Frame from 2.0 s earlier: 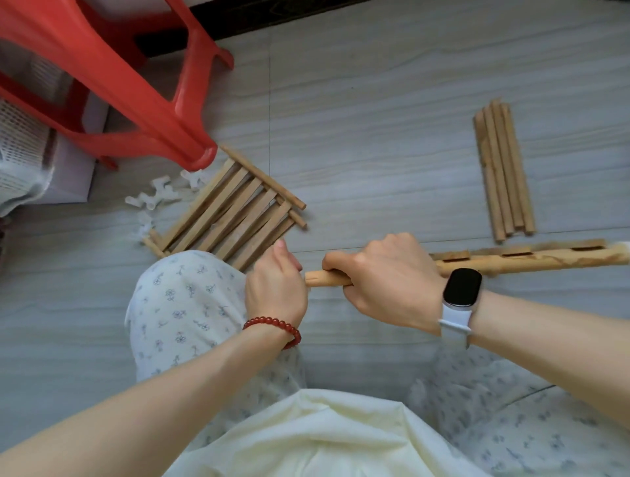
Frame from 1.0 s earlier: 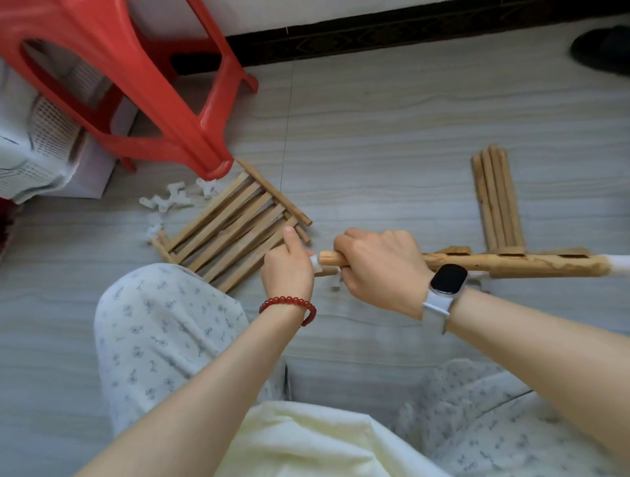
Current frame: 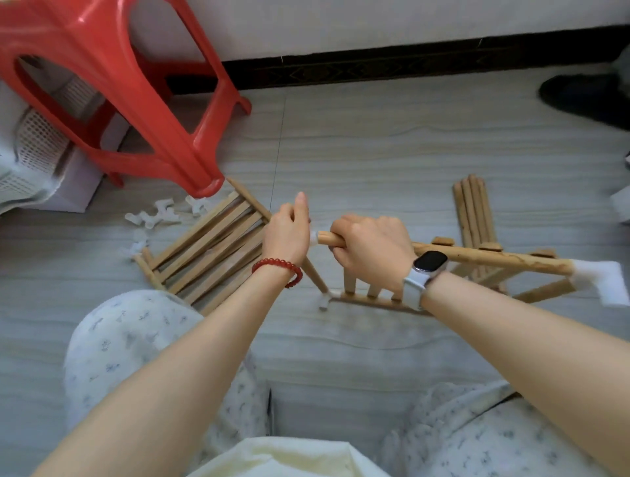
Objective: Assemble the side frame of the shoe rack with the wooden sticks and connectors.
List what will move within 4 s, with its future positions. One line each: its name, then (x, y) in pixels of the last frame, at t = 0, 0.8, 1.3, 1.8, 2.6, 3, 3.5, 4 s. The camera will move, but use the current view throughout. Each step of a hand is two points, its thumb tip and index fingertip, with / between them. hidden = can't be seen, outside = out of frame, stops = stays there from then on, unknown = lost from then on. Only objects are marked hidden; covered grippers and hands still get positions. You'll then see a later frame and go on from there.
slatted wooden panel with white connectors: (448, 270) (439, 276) (436, 278) (434, 277) (428, 278) (426, 281) stops
left hand: (299, 187)/(312, 215) (317, 263)/(288, 255) (305, 278)/(306, 255) (316, 276)/(328, 243) (323, 255)/(305, 240) (318, 237)/(286, 246) (281, 240)/(294, 263) (315, 247)/(316, 267)
right hand: (329, 234)/(334, 234) (369, 268)/(354, 254) (368, 266)/(358, 253) (367, 262)/(356, 251) (368, 270)/(355, 260) (368, 272)/(355, 263) (368, 274)/(353, 263) (355, 257)/(348, 255)

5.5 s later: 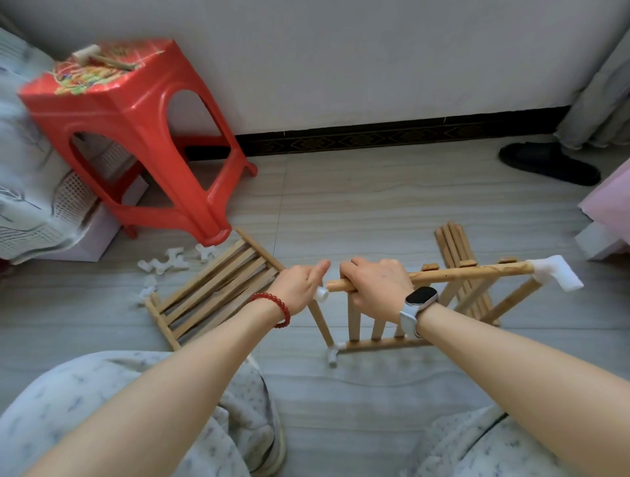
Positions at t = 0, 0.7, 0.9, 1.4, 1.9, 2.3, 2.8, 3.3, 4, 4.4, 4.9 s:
slatted wooden panel with white connectors: (418, 305) (428, 301) (429, 299) (435, 301) (436, 301) (436, 312) (392, 316) (306, 267) (325, 286) (335, 301) (347, 306)
left hand: (327, 257)/(322, 291) (317, 234)/(321, 266) (331, 234)/(332, 266) (331, 246)/(334, 284) (329, 231)/(333, 267) (316, 242)/(321, 267) (331, 190)/(336, 214) (355, 172)/(354, 163) (414, 270)/(401, 262) (401, 301)/(391, 289) (410, 311)/(421, 310)
right hand: (349, 279)/(344, 276) (361, 263)/(356, 262) (360, 262)/(355, 260) (355, 264)/(355, 261) (348, 281)/(352, 274) (341, 283)/(344, 276) (338, 244)/(348, 234) (347, 225)/(352, 221) (418, 238)/(421, 246) (438, 280)/(441, 281) (435, 254)/(434, 255)

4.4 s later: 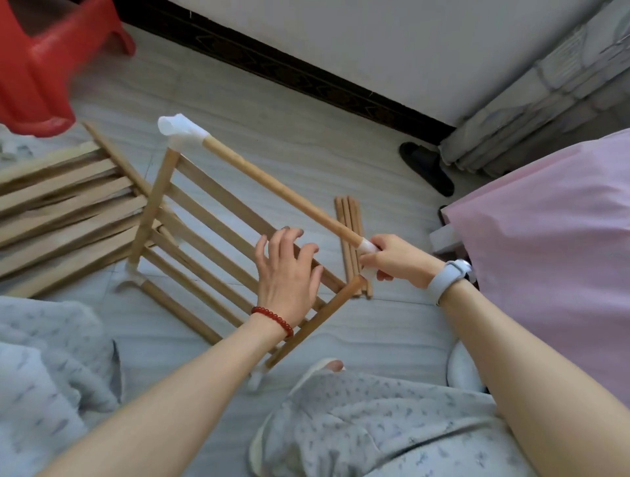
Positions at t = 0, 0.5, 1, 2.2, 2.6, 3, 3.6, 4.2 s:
slatted wooden panel with white connectors: (241, 261) (259, 271) (250, 269) (195, 299) (204, 311) (222, 327) (234, 319) (196, 303)
left hand: (316, 272)/(308, 258) (327, 286)/(338, 286) (318, 221)/(300, 212) (323, 297)/(315, 302) (356, 315)/(320, 325) (360, 316)/(322, 343) (354, 314)/(326, 329) (351, 305)/(329, 320)
right hand: (359, 258)/(362, 259) (371, 232)/(365, 232) (366, 173)/(360, 198) (352, 267)/(347, 258) (357, 274)/(346, 283) (356, 286)/(347, 285) (358, 280)/(349, 281) (358, 279)/(348, 279)

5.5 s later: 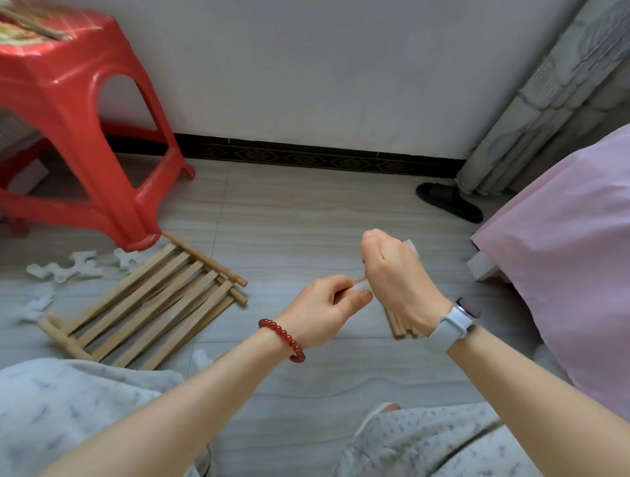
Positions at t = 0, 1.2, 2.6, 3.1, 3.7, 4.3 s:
slatted wooden panel with white connectors: (295, 339) (301, 306) (300, 288) (293, 292) (288, 295) (288, 295)
left hand: (373, 288)/(353, 307) (313, 362)/(314, 326) (301, 331)/(301, 310) (278, 352)/(270, 316) (202, 284)/(203, 285) outside
right hand: (365, 229)/(368, 261) (342, 305)/(344, 330) (361, 321)/(370, 294) (336, 325)/(339, 309) (255, 303)/(257, 315) (116, 339)/(120, 346)

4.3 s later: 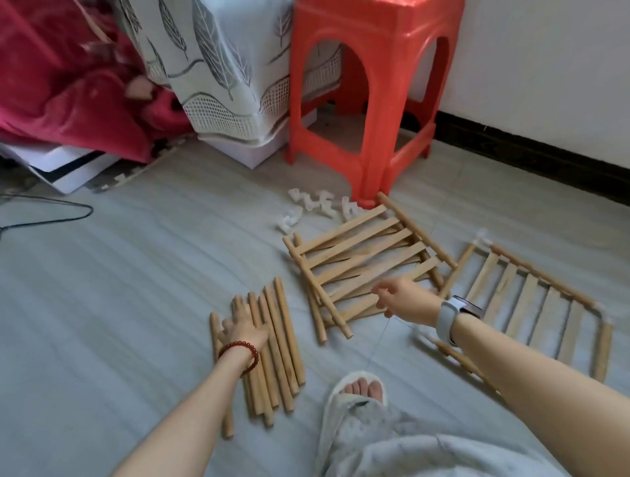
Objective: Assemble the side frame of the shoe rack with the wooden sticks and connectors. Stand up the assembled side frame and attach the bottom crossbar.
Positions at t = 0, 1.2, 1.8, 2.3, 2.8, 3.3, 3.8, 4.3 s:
slatted wooden panel with white connectors: (527, 315) (527, 315) (527, 315) (562, 355) (548, 345) (543, 344) (541, 343) (538, 340)
round wooden stick: hidden (443, 243) outside outside outside outside outside outside
round wooden stick: hidden hidden (434, 309) (491, 347) (455, 356) (469, 370) stops
round wooden stick: hidden (425, 255) (435, 306) (492, 343) (470, 361) (486, 389) stops
round wooden stick: (251, 354) (425, 237) (433, 305) (492, 339) (467, 354) (484, 380) stops
left hand: (268, 312)/(243, 303) (453, 255)/(450, 237) (426, 325)/(423, 319) (481, 353)/(482, 346) (471, 360)/(478, 357) (487, 378)/(501, 373) stops
right hand: (379, 286)/(371, 292) (449, 225)/(436, 226) (569, 400)/(561, 395) (578, 435)/(558, 413) outside outside outside outside

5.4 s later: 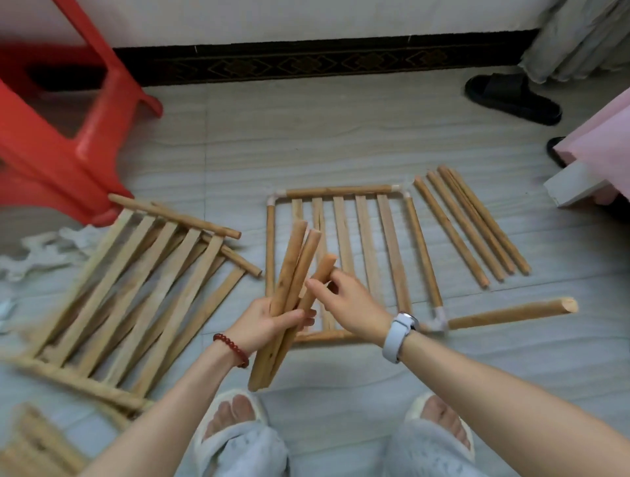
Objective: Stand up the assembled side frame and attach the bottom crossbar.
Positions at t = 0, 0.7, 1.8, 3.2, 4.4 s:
round wooden stick: (300, 315) (282, 313) (243, 339) hidden hidden
round wooden stick: (290, 305) (192, 317) (259, 188) (449, 139) (451, 127)
round wooden stick: (279, 305) (182, 307) (249, 184) (236, 149) (270, 139)
left hand: (304, 311)/(310, 306) (203, 303)/(204, 308) (274, 193)/(276, 207) (255, 144)/(258, 167) (274, 142)/(275, 157)
right hand: (307, 276)/(312, 287) (281, 299)/(281, 301) (235, 158)/(236, 162) (460, 118)/(462, 129) (455, 104)/(459, 111)

